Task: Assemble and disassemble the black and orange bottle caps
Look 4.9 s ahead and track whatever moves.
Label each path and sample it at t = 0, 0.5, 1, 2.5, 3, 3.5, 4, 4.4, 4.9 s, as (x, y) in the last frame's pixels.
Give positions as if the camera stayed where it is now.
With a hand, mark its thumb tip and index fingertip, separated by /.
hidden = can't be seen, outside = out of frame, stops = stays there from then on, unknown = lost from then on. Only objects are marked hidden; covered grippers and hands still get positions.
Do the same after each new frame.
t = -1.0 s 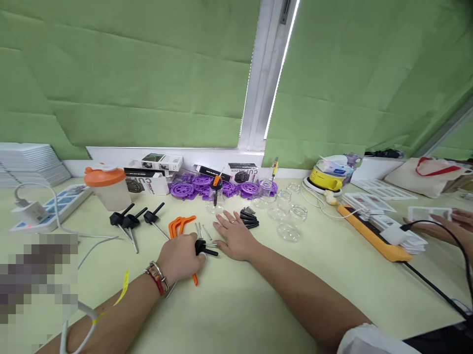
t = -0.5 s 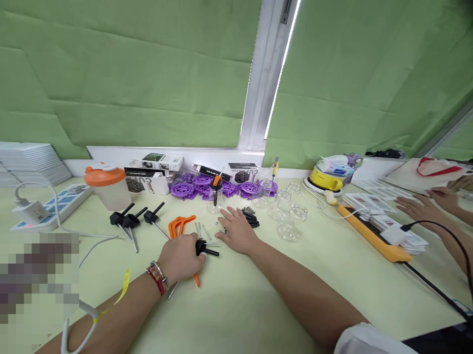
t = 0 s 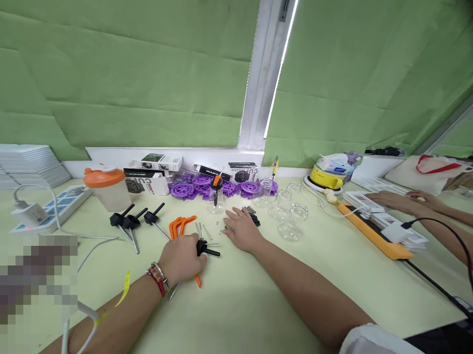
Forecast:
black spray cap with metal spout: (202, 247) (202, 248) (203, 247) (213, 256) (218, 288) (207, 247) (211, 240) (230, 212) (224, 221)
orange trigger lever: (198, 280) (197, 281) (197, 280) (200, 260) (200, 285) (188, 272) (198, 266) (187, 236) (188, 236)
left hand: (201, 253)/(196, 252) (200, 253)/(196, 252) (200, 253)/(197, 251) (210, 264)/(217, 260) (211, 300)/(218, 289) (210, 257)/(204, 250) (213, 252)/(203, 245) (193, 222)/(187, 228) (190, 225)/(187, 219)
right hand: (223, 231)/(222, 225) (218, 237)/(218, 233) (220, 235)/(213, 228) (212, 241)/(217, 246) (219, 227)/(218, 230) (213, 233)/(207, 232) (210, 238)/(213, 238) (229, 217)/(232, 212) (225, 225)/(227, 218)

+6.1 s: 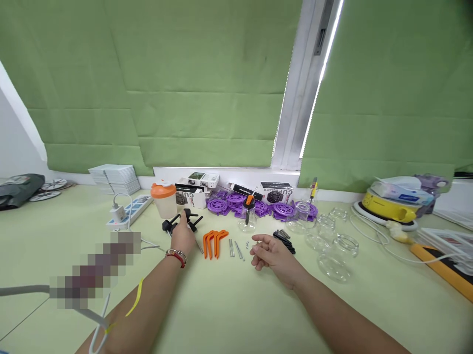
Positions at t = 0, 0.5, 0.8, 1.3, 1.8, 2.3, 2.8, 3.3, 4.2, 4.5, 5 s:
black spray cap with metal spout: (186, 213) (193, 218) (192, 218) (196, 215) (190, 219) stops
black spray cap with orange trigger: (249, 202) (249, 202) (249, 201) (252, 199) (226, 251) (229, 259) (227, 258) (228, 259) (227, 258) (227, 259) (227, 266)
clear glass bottle: (247, 221) (247, 221) (246, 221) (247, 221) (229, 307) (227, 309) (224, 308) (221, 307) (220, 306) (218, 307) (209, 313)
black pump tube: (247, 217) (247, 217) (247, 217) (241, 245) (229, 296) (227, 299) (224, 299) (221, 299) (220, 298) (219, 300) (211, 305)
small brass nozzle tip: hidden hidden hidden hidden (256, 241) (264, 254) (261, 256) (262, 262) (261, 260) (265, 247) (257, 248)
left hand: (188, 228)/(184, 210) (195, 230)/(195, 226) (196, 232)/(200, 229) (198, 227)/(198, 213) (237, 256)/(236, 244) (240, 261)/(239, 256) (236, 261)/(237, 256) (237, 262)/(237, 258) (237, 260)/(236, 257) (236, 261)/(237, 258) (236, 269)/(239, 267)
right hand: (252, 245)/(252, 239) (253, 240)/(255, 234) (247, 217)/(256, 204) (242, 215)/(250, 210) (244, 264)/(247, 278) (261, 245)/(267, 263) (261, 255)/(259, 257) (258, 250)/(260, 257) (257, 252)/(263, 261) (264, 249)/(263, 250) (261, 250)/(257, 253)

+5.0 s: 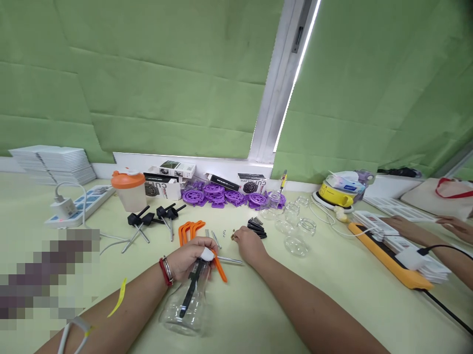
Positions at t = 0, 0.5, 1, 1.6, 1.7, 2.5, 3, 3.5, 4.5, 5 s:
black spray cap with orange trigger: (205, 256) (195, 232) (197, 235) (192, 233) (192, 233) (191, 232) (189, 229) (192, 231) (201, 239) (217, 242)
clear glass bottle: (186, 304) (213, 267) (224, 250) (219, 244) (218, 242) (219, 242) (274, 250) (285, 240) (285, 234) (285, 234)
black pump tube: (188, 296) (209, 263) (217, 246) (216, 242) (217, 241) (213, 237) (214, 230) (216, 238) (218, 241) (234, 247)
left hand: (213, 258)/(216, 255) (202, 225)/(203, 226) (202, 222)/(200, 234) (194, 220)/(198, 233) (195, 220)/(198, 232) (191, 218)/(195, 230) (190, 218)/(190, 231) (192, 218)/(194, 230) (202, 228)/(201, 226) (221, 251)/(219, 241)
right hand: (237, 238)/(233, 241) (240, 227)/(234, 242) (224, 254)/(227, 237) (226, 267)/(225, 232) (230, 255)/(228, 227) (236, 259)/(223, 237) (269, 259)/(277, 233) (283, 250)/(296, 234) (232, 245)/(221, 236) (238, 245)/(237, 254)

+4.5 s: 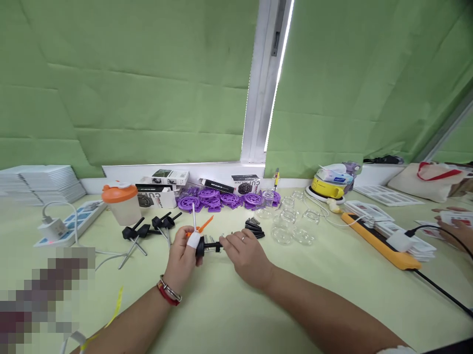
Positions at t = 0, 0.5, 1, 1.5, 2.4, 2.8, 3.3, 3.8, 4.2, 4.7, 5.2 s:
black spray cap with orange trigger: (199, 246) (215, 247) (214, 251) (215, 250) (211, 246) stops
black pump tube: (217, 246) (233, 250) (233, 251) (229, 249) (223, 244) stops
left hand: (199, 235)/(198, 233) (220, 255)/(218, 246) (222, 257)/(217, 261) (223, 255)/(219, 261) (220, 251)/(217, 258) stops
right hand: (231, 248)/(219, 241) (237, 248)/(237, 257) (237, 252)/(232, 245) (232, 251)/(229, 247) (227, 247)/(223, 242) stops

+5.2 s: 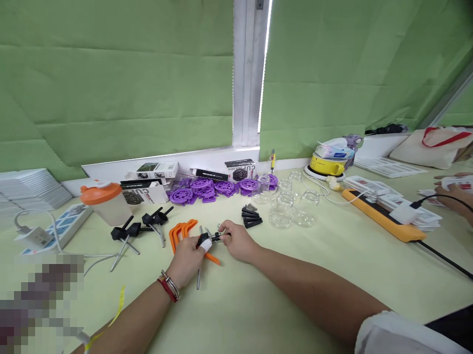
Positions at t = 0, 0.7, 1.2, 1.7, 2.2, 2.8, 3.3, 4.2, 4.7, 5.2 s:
left hand: (211, 242)/(209, 251) (212, 242)/(211, 250) (211, 243)/(212, 247) (210, 242)/(208, 250) (210, 242)/(208, 242) (207, 244)/(204, 240) (207, 242)/(203, 236) (208, 241)/(204, 240) (208, 239)/(203, 239) (204, 239)/(199, 231)
right hand: (222, 237)/(219, 234) (222, 238)/(219, 234) (223, 237)/(219, 233) (222, 238)/(218, 232) (222, 236)/(217, 232) (220, 229)/(221, 235) (220, 228)/(222, 235) (219, 235)/(217, 231) stops

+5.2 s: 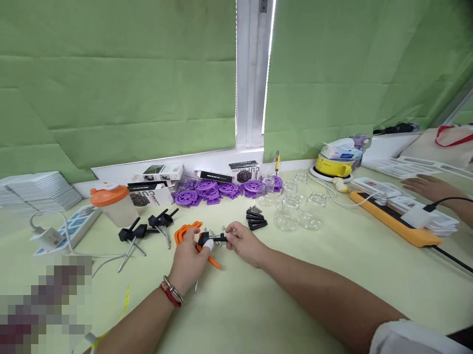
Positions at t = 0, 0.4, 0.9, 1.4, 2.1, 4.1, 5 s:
black spray cap with orange trigger: (205, 240) (213, 252) (213, 256) (197, 257) stops
black pump tube: (224, 237) (239, 238) (240, 239) (239, 245) (252, 232) stops
left hand: (209, 242)/(204, 233) (213, 257)/(212, 253) (216, 258)/(209, 257) (239, 271)/(240, 258) (239, 274)/(240, 254) (235, 274)/(238, 262) (236, 274)/(237, 261)
right hand: (226, 236)/(226, 234) (242, 236)/(243, 239) (243, 236)/(244, 239) (240, 245)/(243, 242) (256, 236)/(254, 233) (251, 203)/(243, 196) (250, 206)/(245, 198)

